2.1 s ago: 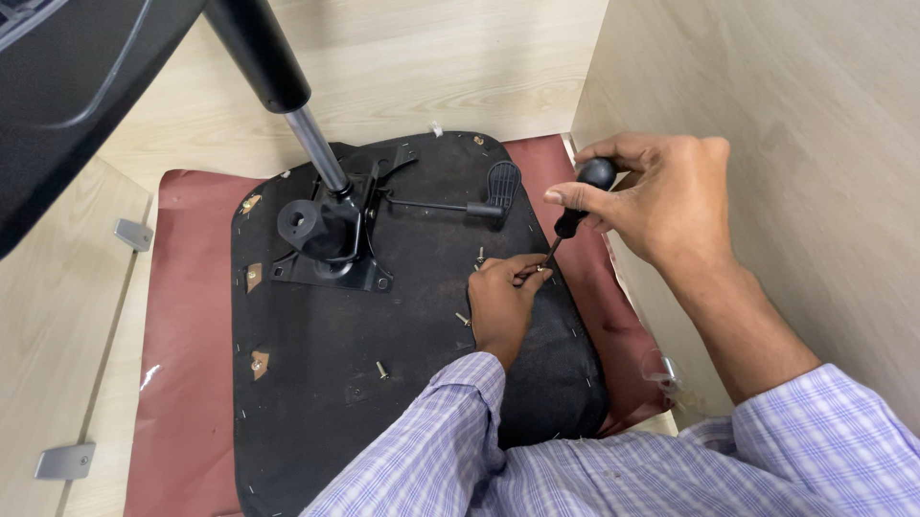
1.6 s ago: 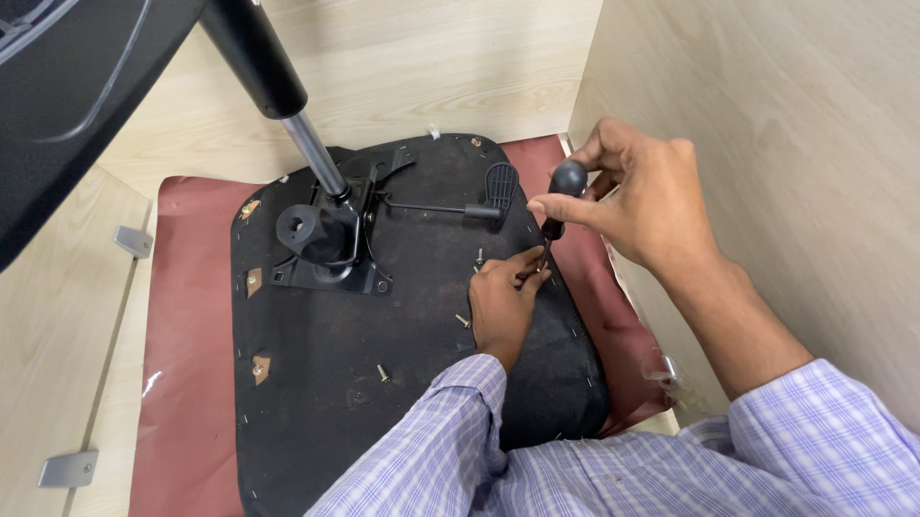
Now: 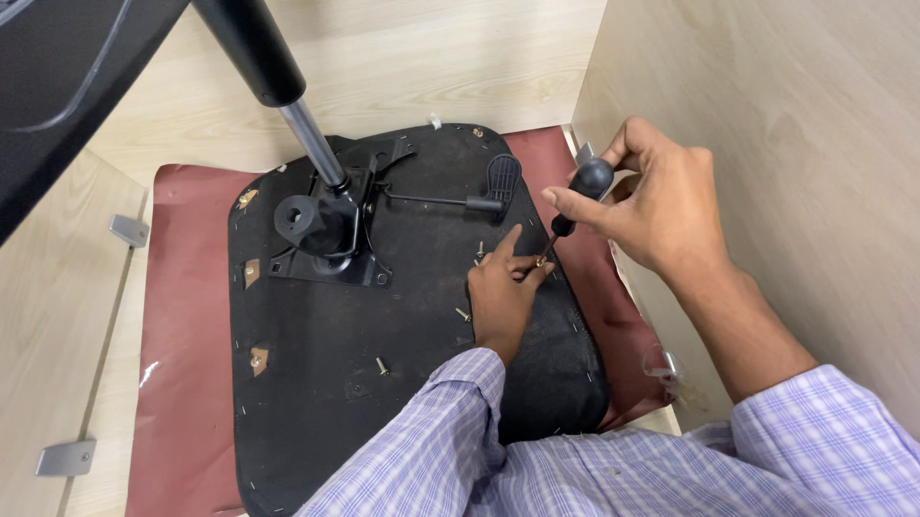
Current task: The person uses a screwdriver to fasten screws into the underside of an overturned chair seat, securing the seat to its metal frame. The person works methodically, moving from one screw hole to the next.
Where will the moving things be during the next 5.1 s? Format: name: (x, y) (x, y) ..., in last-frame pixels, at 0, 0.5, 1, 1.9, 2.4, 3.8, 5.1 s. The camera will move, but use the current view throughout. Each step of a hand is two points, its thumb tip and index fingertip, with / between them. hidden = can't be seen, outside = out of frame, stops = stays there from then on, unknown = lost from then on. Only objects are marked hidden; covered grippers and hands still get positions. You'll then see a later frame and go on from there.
right hand: (561, 195)/(609, 180) (573, 201)/(573, 166) (575, 210)/(566, 175) (567, 204)/(554, 164) (555, 200)/(580, 172) (551, 193)/(584, 167) (549, 217)/(572, 188)

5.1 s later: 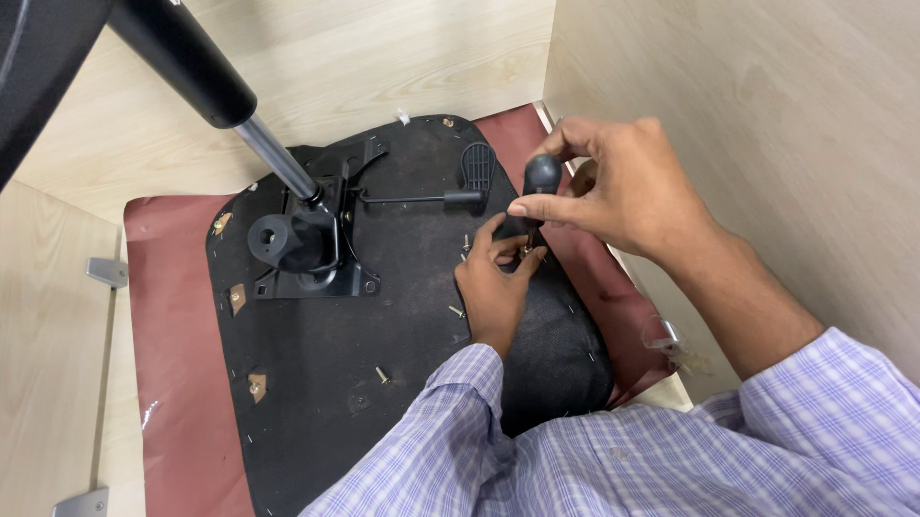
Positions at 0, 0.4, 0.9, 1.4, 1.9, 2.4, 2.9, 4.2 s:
black-handled screwdriver: (538, 198) (547, 187) (552, 201) (549, 191) (553, 201) (557, 196) (558, 190) (564, 185)
left hand: (542, 252)/(506, 216) (527, 253)/(510, 216) (534, 249)/(511, 218) (545, 255)/(513, 222) (529, 253)/(527, 218) (539, 254)/(524, 229) (545, 252)/(522, 232) (533, 251)/(519, 224)
right hand: (524, 205)/(543, 172) (544, 191)/(531, 155) (525, 195)/(565, 169) (537, 193)/(555, 162) (542, 211)/(532, 171) (525, 173)/(564, 135) (548, 192)/(553, 157) (562, 178)/(552, 153)

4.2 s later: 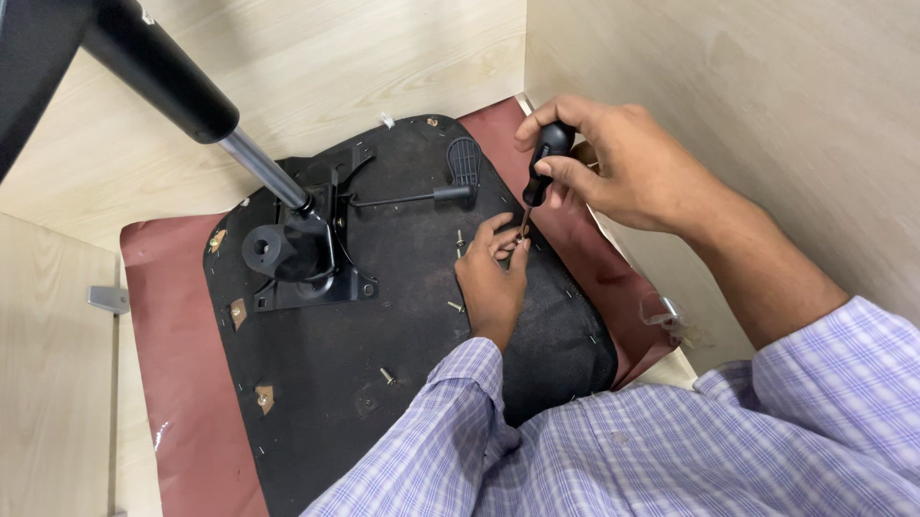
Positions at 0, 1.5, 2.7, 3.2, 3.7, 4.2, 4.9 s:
left hand: (524, 241)/(508, 216) (530, 242)/(492, 205) (526, 243)/(502, 208) (520, 242)/(509, 217) stops
right hand: (540, 165)/(528, 141) (542, 173)/(530, 136) (538, 167)/(509, 131) (528, 165)/(541, 142) (529, 174)/(541, 141) (536, 177)/(525, 139) (533, 177)/(549, 138)

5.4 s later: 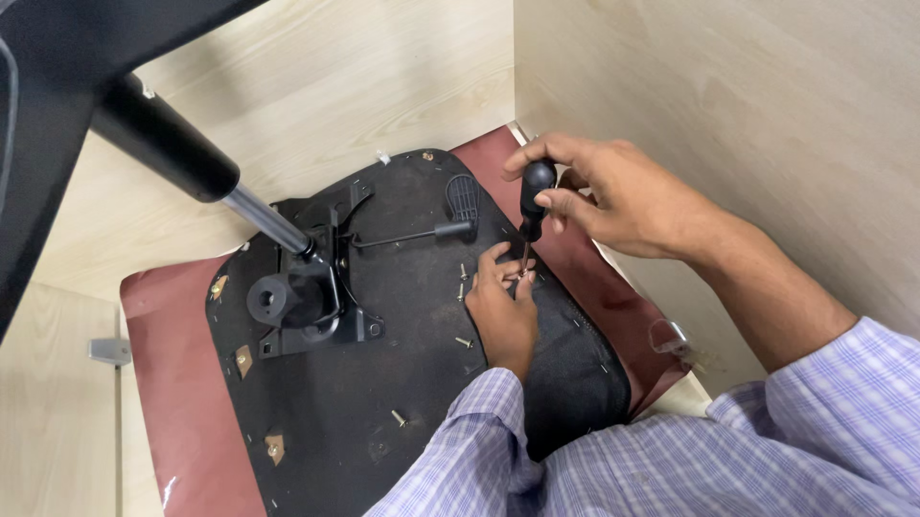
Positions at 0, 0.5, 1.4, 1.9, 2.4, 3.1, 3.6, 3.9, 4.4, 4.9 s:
black-handled screwdriver: (535, 205) (539, 216) (561, 205) (558, 215) (584, 200) (566, 212) (554, 212) (544, 215) (521, 212) (538, 217)
right hand: (539, 200)/(517, 173) (519, 221)/(515, 192) (561, 199)/(547, 173) (537, 207)/(562, 169) (577, 182)/(579, 161) (548, 204)/(566, 175) (554, 211)/(540, 179) (523, 215)/(558, 183) (518, 213)/(488, 191) (527, 223)/(543, 185)

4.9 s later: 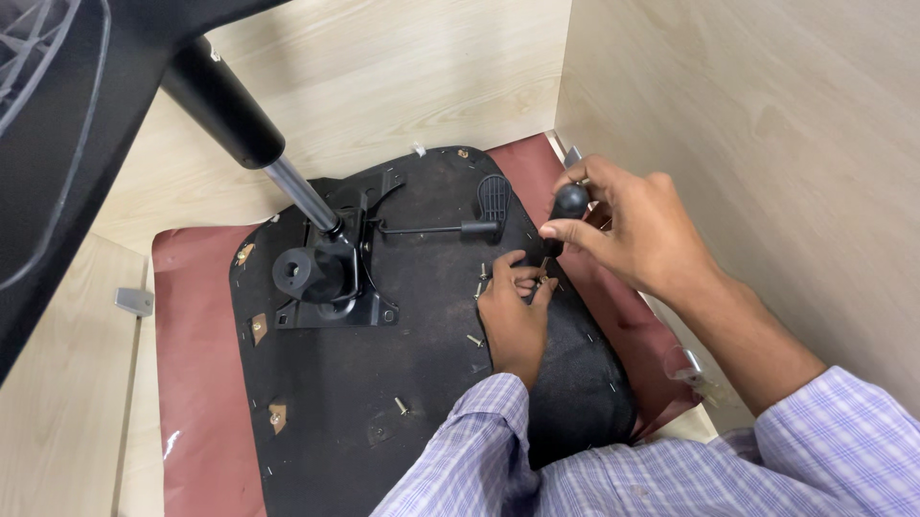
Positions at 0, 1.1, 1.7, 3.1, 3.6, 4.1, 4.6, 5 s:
black-handled screwdriver: (559, 227) (584, 224) (567, 230) stops
left hand: (553, 282)/(522, 254) (553, 284)/(527, 256) (549, 282)/(528, 255) (553, 283)/(526, 255) (558, 281)/(529, 254) (545, 283)/(532, 251) (560, 282)/(538, 263) (557, 283)/(540, 262)
right hand: (548, 232)/(567, 195) (573, 222)/(600, 192) (561, 232)/(556, 197) (551, 216)/(573, 185) (547, 214)/(590, 198) (574, 223)/(560, 204) (554, 208)/(599, 202) (564, 216)/(558, 197)

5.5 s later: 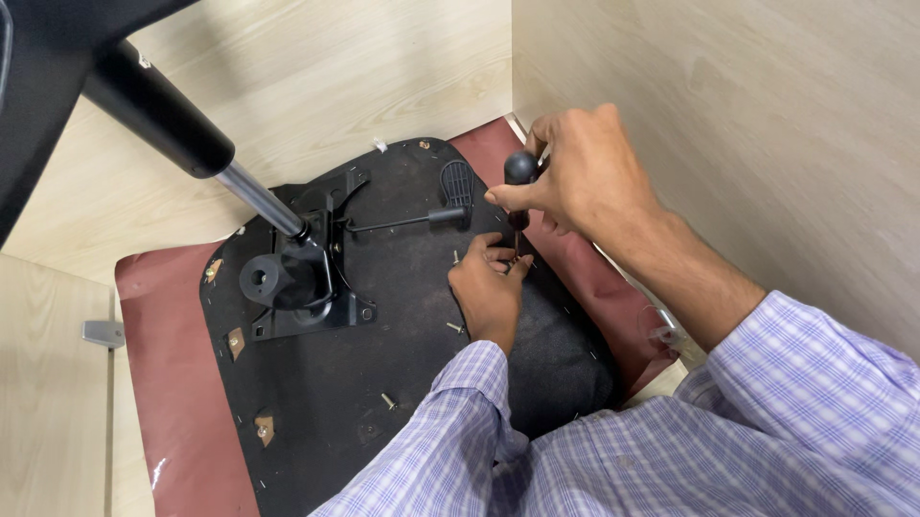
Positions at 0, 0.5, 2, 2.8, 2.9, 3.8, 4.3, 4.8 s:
black-handled screwdriver: (519, 198) (519, 202) (528, 193) (537, 189) (545, 193) (520, 193) (523, 192) (527, 199)
right hand: (504, 194)/(537, 180) (508, 195)/(498, 173) (509, 183)/(549, 173) (516, 161)/(550, 161) (523, 163)/(558, 166) (507, 180)/(531, 153) (522, 186)/(515, 155) (508, 183)/(544, 167)

